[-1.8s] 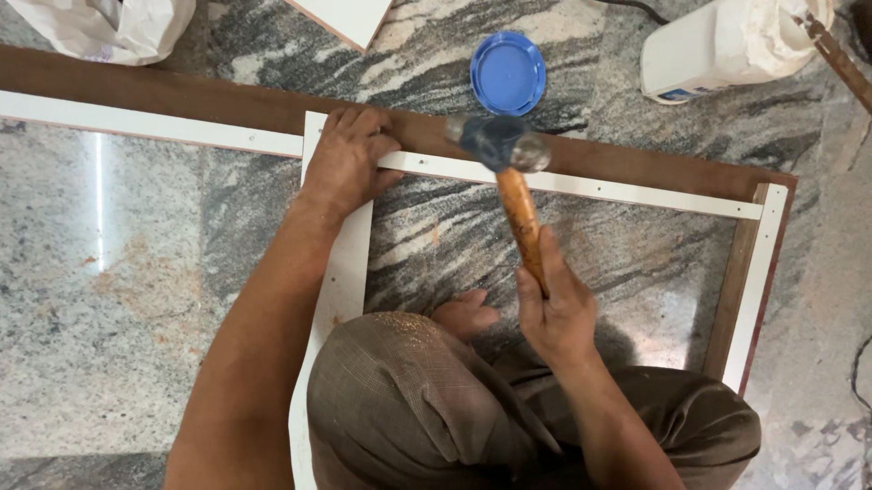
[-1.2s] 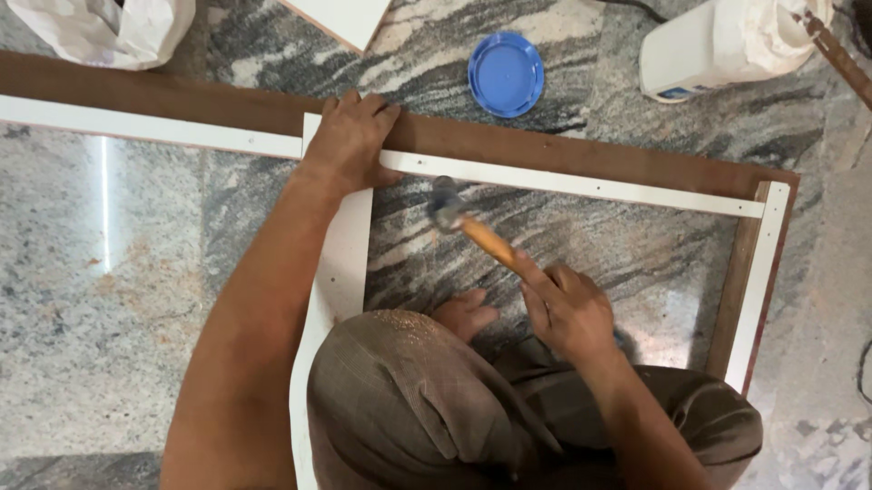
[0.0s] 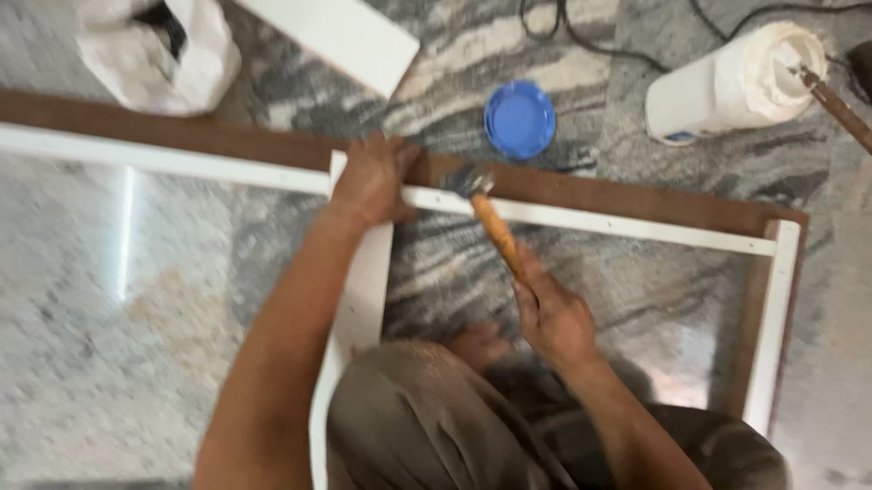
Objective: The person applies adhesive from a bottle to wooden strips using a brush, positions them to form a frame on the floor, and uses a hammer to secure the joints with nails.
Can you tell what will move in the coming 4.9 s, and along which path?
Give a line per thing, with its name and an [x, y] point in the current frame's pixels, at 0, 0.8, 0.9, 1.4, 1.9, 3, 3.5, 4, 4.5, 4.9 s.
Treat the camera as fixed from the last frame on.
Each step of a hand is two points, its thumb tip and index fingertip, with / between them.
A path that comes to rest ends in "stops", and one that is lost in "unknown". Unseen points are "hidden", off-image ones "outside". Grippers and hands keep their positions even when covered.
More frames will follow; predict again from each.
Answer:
wooden-handled hammer: [507, 245] [498, 244] [504, 232] [544, 269] [579, 370] [584, 416] [567, 401] [567, 390] [568, 371] [571, 374]
left hand: [409, 217]/[414, 147] [414, 211]/[414, 145] [412, 208]/[415, 142] [417, 221]/[422, 151] [446, 220]/[445, 189] [689, 247]/[695, 224] [617, 237]/[652, 204] [524, 221]/[554, 175] [418, 164]/[421, 131] [463, 215]/[467, 179]
right hand: [518, 288]/[523, 249] [508, 280]/[516, 240] [514, 274]/[520, 232] [548, 312]/[564, 268] [606, 396]/[586, 356] [579, 441]/[563, 380] [580, 417]/[563, 376] [579, 400]/[570, 360] [577, 385]/[576, 348] [579, 382]/[579, 349]

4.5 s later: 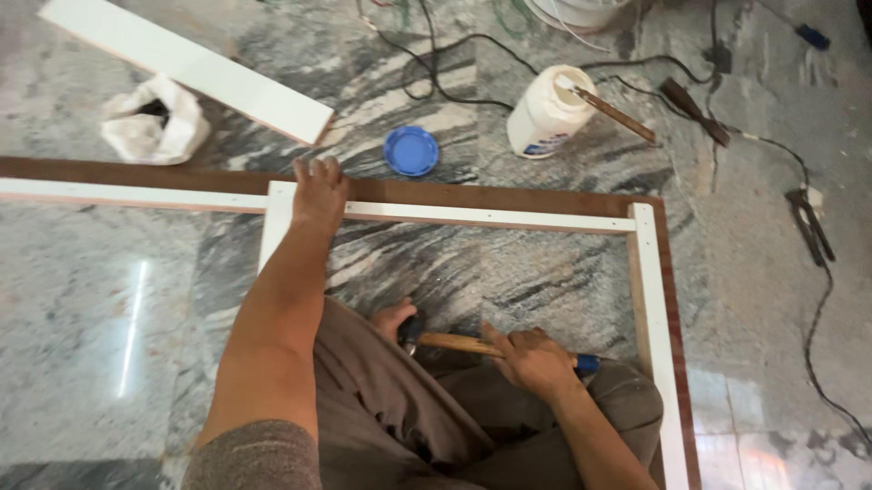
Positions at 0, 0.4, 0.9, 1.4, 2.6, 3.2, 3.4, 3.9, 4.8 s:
left hand: [341, 192]/[343, 170] [379, 225]/[379, 199] [399, 223]/[394, 206] [412, 199]/[405, 192] [361, 235]/[356, 193] [379, 214]/[378, 207] [375, 221]/[375, 206] [386, 199]/[391, 190] [381, 206]/[377, 198]
right hand: [496, 361]/[485, 324] [496, 356]/[485, 323] [493, 364]/[485, 325] [497, 358]/[488, 320] [498, 342]/[503, 314] [494, 334]/[499, 304] [498, 335]/[503, 309] [492, 334]/[492, 321] [506, 341]/[505, 336]

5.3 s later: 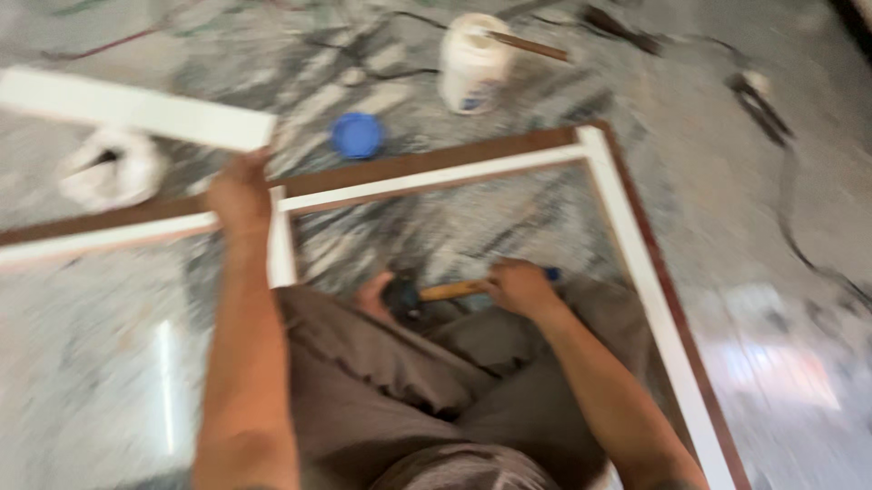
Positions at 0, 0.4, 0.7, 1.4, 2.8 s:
left hand: [263, 134]/[262, 145] [297, 172]/[291, 177] [265, 168]/[265, 181] [260, 428]/[203, 439] outside
right hand: [472, 282]/[478, 280] [477, 276]/[476, 274] [473, 270]/[483, 269] [459, 269]/[467, 256] [435, 296]/[429, 279]

